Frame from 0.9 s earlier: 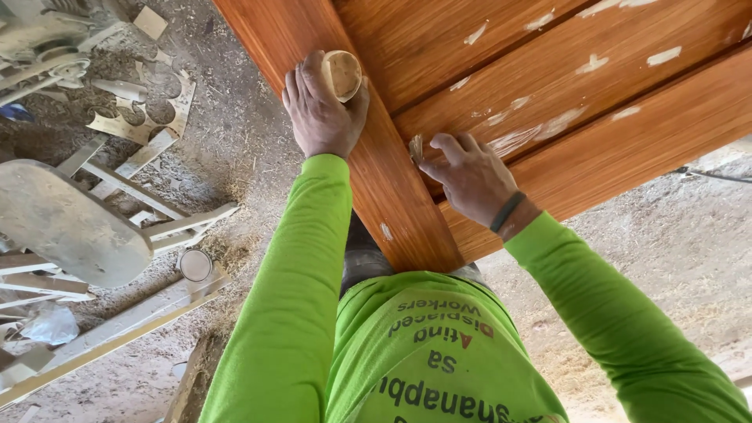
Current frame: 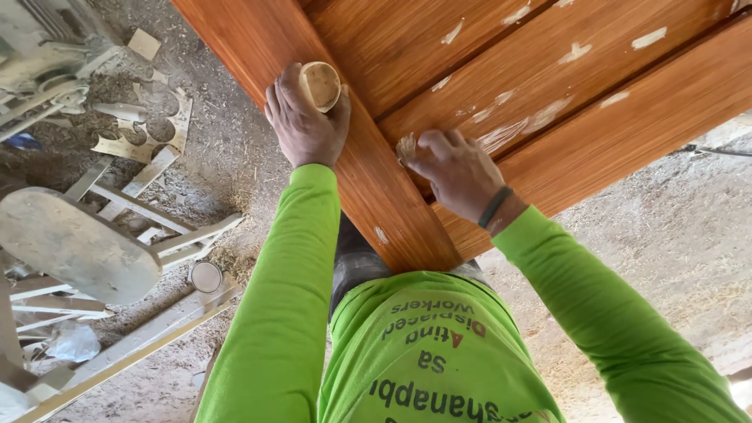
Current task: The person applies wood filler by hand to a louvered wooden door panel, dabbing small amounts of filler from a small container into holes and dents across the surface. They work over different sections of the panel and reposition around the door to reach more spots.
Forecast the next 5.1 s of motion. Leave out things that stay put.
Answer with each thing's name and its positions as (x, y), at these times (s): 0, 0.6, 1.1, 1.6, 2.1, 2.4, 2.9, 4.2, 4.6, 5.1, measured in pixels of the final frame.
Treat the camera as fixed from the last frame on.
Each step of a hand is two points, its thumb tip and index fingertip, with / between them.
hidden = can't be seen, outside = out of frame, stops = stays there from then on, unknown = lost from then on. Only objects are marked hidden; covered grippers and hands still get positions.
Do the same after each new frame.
right hand: (435, 168)/(411, 158) (421, 164)/(402, 154) (441, 169)/(418, 169) (442, 168)/(418, 167) (438, 183)/(422, 175) (511, 246)/(490, 229) (505, 259)/(496, 238) (483, 263)/(470, 248) (498, 253)/(491, 233) (471, 264)/(466, 246)

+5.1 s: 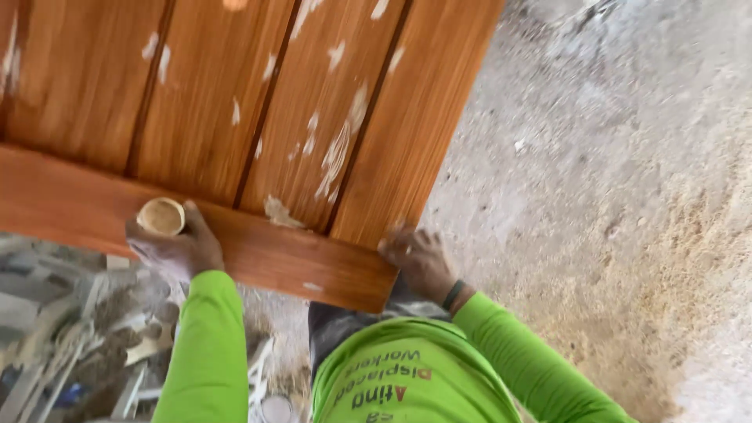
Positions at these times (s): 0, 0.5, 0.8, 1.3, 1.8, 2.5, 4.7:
small cup of wood filler: (161, 217) (229, 305) (281, 365) (271, 385) (283, 391) outside outside
left hand: (188, 203)/(135, 216) (265, 277)/(219, 270) (312, 334)/(272, 327) (304, 353)/(266, 357) (321, 346)/(282, 350) (318, 373)/(283, 369) (321, 296)/(339, 287)
right hand: (398, 259)/(382, 248) (403, 284)/(403, 293) (400, 261)/(395, 268) (397, 260)/(386, 256) (403, 272)/(384, 266) (312, 381)/(288, 381) (513, 92)/(530, 91)

